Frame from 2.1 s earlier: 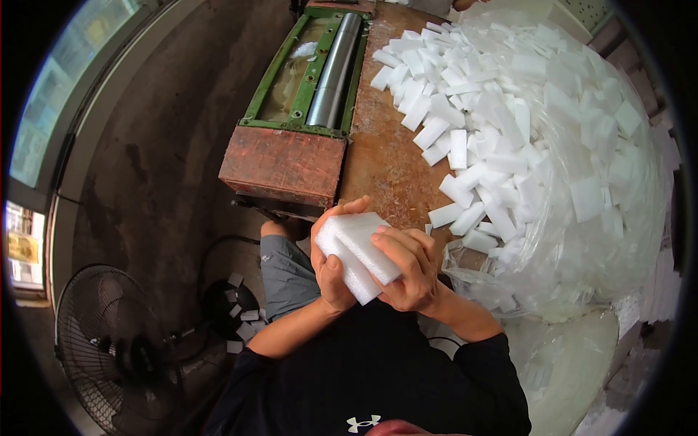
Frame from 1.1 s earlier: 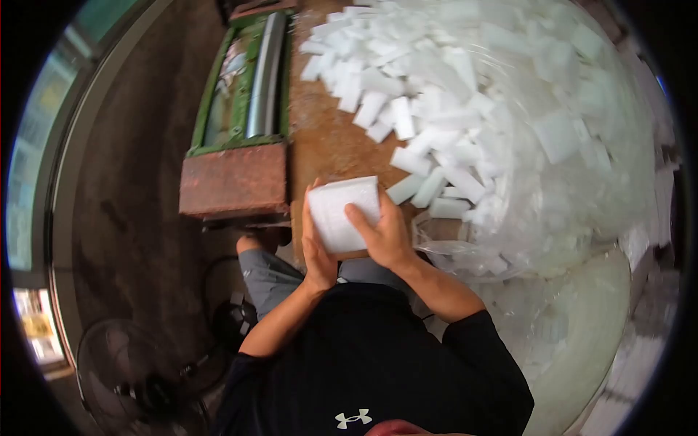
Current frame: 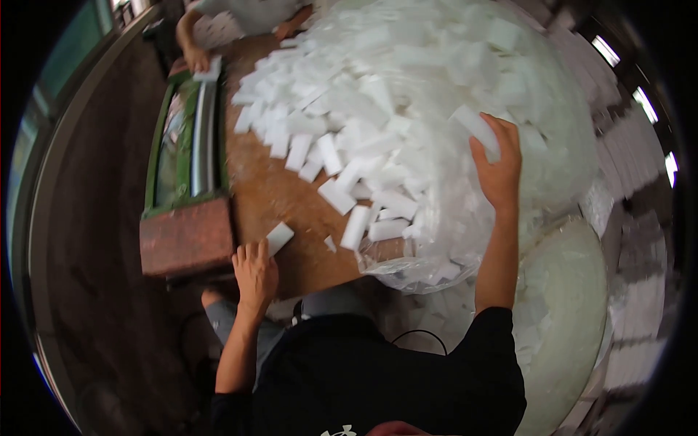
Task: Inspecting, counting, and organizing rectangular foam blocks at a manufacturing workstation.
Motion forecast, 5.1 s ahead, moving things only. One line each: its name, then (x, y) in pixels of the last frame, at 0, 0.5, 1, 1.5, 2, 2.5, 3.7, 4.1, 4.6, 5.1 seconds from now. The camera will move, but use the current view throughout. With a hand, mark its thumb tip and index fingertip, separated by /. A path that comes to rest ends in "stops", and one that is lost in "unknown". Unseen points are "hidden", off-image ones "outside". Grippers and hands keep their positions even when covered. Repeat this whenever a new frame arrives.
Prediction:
pair of square white foam blocks: (478, 131) (276, 207) (278, 205) (221, 163) (191, 167) (250, 210) (263, 258) (259, 289) (260, 304) (259, 272)
narrow white foam block: (278, 238) (280, 246) (281, 238) (284, 243) (277, 239) (229, 254) (236, 281) (218, 283) (222, 296) (214, 285)
left hand: (270, 256)/(267, 237) (284, 258)/(274, 241) (295, 252)/(282, 226) (298, 253)/(287, 229) (292, 248)/(279, 223) (212, 248)/(214, 232) (220, 267)/(222, 245) (228, 309)/(219, 256) (236, 313)/(221, 267) (220, 306)/(212, 263)
right hand: (471, 145)/(479, 114) (278, 217)/(274, 193) (279, 216)/(283, 201) (221, 173)/(229, 160) (188, 178)/(197, 164) (236, 193)/(241, 202) (250, 256)/(256, 244) (265, 301)/(253, 285) (266, 310)/(254, 297) (257, 304)/(246, 270)

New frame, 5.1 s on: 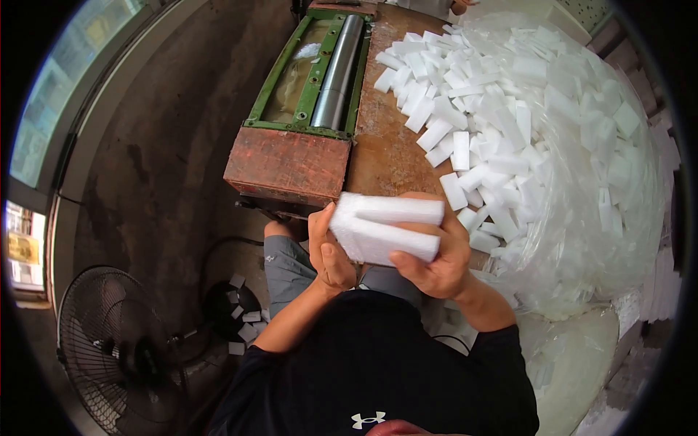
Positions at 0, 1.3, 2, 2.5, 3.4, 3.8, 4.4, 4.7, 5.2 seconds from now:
pair of square white foam blocks: hidden (605, 214) (409, 150) (382, 151) (314, 100) (360, 130) (385, 211) (380, 215) (388, 247)
narrow white foam block: (466, 219) (459, 211) (406, 225) (387, 208) (381, 204) (334, 200) (351, 219) (345, 226) (343, 246)
left hand: (323, 245)/(325, 198) (436, 218)/(447, 199) (398, 243)/(400, 219) (397, 229)/(402, 198) (392, 223)/(383, 189) (331, 194)/(328, 186) (330, 198)/(337, 192) (329, 204)/(336, 196) (335, 257)/(335, 232)
right hand: (391, 259)/(394, 221) (600, 228)/(615, 219) (426, 169)/(429, 149) (383, 161)/(391, 151) (309, 110)/(320, 100) (354, 115)/(355, 126) (384, 192)/(385, 197) (381, 197)/(382, 201) (387, 258)/(391, 236)

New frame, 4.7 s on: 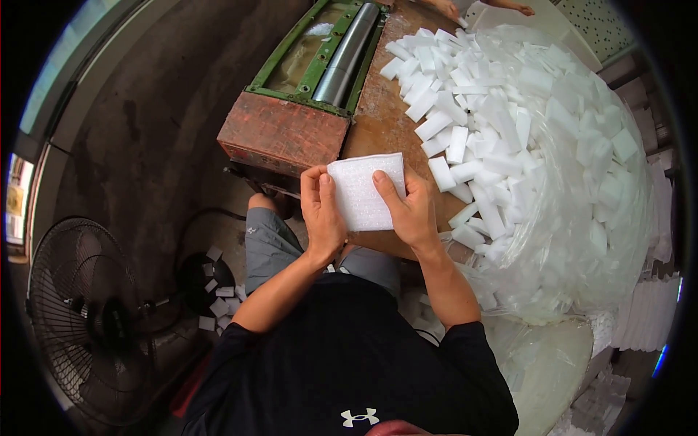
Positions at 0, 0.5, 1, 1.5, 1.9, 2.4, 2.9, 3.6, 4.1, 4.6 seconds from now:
pair of square white foam blocks: (371, 193) (378, 222) (353, 238) (368, 204) (409, 207) (594, 383) hidden hidden hidden hidden
narrow white foam block: (335, 197) (335, 215) (315, 223) (337, 184) (380, 200) (603, 394) hidden hidden hidden hidden
pair of square white foam blocks: hidden hidden hidden hidden hidden hidden (556, 114) (561, 121) (585, 119) (391, 147)
narrow white foam block: hidden hidden hidden hidden hidden hidden hidden (442, 126) (355, 164) (383, 203)
left hand: (321, 176)/(328, 170) (323, 226)/(324, 202) (311, 243)/(336, 192) (294, 191)/(341, 161) (358, 196)/(380, 166) (425, 148)/(428, 112) (420, 118)/(435, 87) (424, 134)/(434, 120) (341, 180)/(347, 166) (375, 228)/(371, 209)
right hand: (374, 174)/(374, 179) (376, 232)/(381, 212) (347, 265)/(351, 237) (360, 226)/(367, 200) (414, 197)/(428, 176) (584, 366)/(597, 340) (545, 128)/(552, 102) (549, 129)/(562, 106) (568, 128)/(586, 107) (391, 156)/(400, 137)

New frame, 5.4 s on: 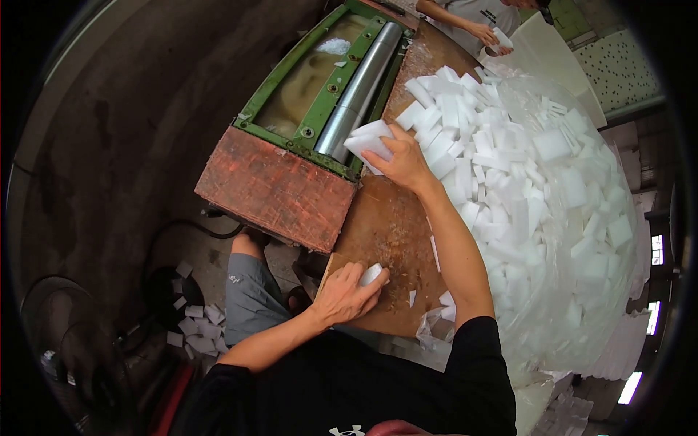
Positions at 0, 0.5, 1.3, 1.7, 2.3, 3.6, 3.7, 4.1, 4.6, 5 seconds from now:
pair of square white foam blocks: (370, 144) (344, 129) (372, 262) (377, 297) (367, 298) (364, 361) (363, 363) (367, 299) (428, 311) hidden
narrow white foam block: (370, 276) (369, 275) (334, 274) (330, 290) (326, 300) (325, 356) (324, 360) (334, 300) (405, 304) hidden
left hand: (373, 292)/(386, 270) (376, 290)/(383, 267) (316, 256)/(319, 228) (310, 268)/(325, 242) (310, 273)/(323, 243) (321, 387)/(346, 333) (323, 384)/(346, 325) (302, 309)/(336, 241) (408, 300)/(414, 244) (424, 202)/(436, 173)
right hand: (365, 154)/(375, 146) (337, 137)/(348, 130) (375, 256)/(377, 246) (384, 287)/(374, 277) (375, 294)/(368, 282) (354, 377)/(356, 366) (352, 375)/(359, 364) (372, 290)/(372, 271) (447, 307)/(468, 279) (550, 397)/(563, 375)

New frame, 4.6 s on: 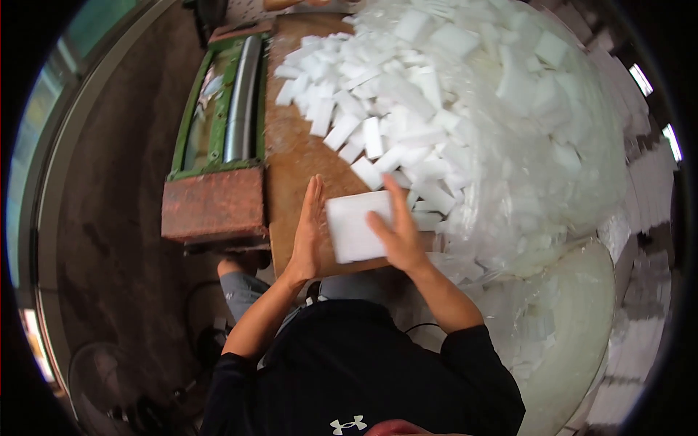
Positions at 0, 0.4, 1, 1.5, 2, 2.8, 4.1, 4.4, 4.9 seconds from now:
pair of square white foam blocks: hidden hidden (512, 88) (304, 175) (289, 159) (226, 138) (284, 235) (287, 256) (286, 266)
narrow white foam block: hidden hidden (312, 185) (322, 227) (318, 220) (310, 219) (257, 252) (251, 264) (247, 272)
left hand: (315, 222)/(310, 179) (337, 147)/(329, 118) (306, 202)/(299, 169) (319, 243)/(310, 219) (323, 234)/(318, 210) (320, 231)/(315, 205) (238, 240)/(241, 218) (245, 276)/(238, 246) (250, 292)/(242, 257)
right hand: (374, 213)/(388, 179) (595, 257)/(595, 224) (496, 94)/(528, 88) (320, 184)/(302, 157) (289, 166)/(293, 154) (222, 145)/(231, 133) (276, 220)/(283, 217) (286, 262)/(286, 239) (284, 289)/(286, 259)

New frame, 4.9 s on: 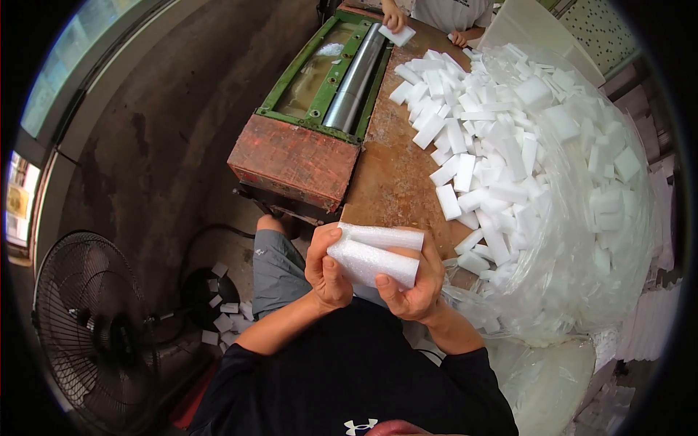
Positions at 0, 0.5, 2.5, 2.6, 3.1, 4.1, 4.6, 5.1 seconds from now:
pair of square white foam blocks: (381, 254) (362, 272) hidden hidden hidden hidden hidden hidden
narrow white foam block: (337, 243) (327, 261) hidden hidden hidden hidden hidden hidden
pair of square white foam blocks: hidden hidden (599, 203) (613, 185) (392, 175) (365, 116) (331, 102) (372, 175)
narrow white foam block: hidden hidden (382, 198) (380, 205) (384, 228) (390, 225) (385, 220) (327, 199)
left hand: (329, 264)/(334, 226) (328, 289)/(339, 227) (373, 212)/(378, 176) (365, 221)/(381, 189) (374, 241)/(390, 215) (385, 239)/(396, 215) (391, 232)/(395, 207) (312, 180)/(320, 167)
right hand: (371, 274)/(385, 247) (365, 303)/(367, 281) (612, 215)/(613, 193) (609, 195)/(614, 180) (386, 177)/(398, 157) (363, 125)/(369, 116) (330, 111)/(336, 102) (373, 158)/(369, 164)

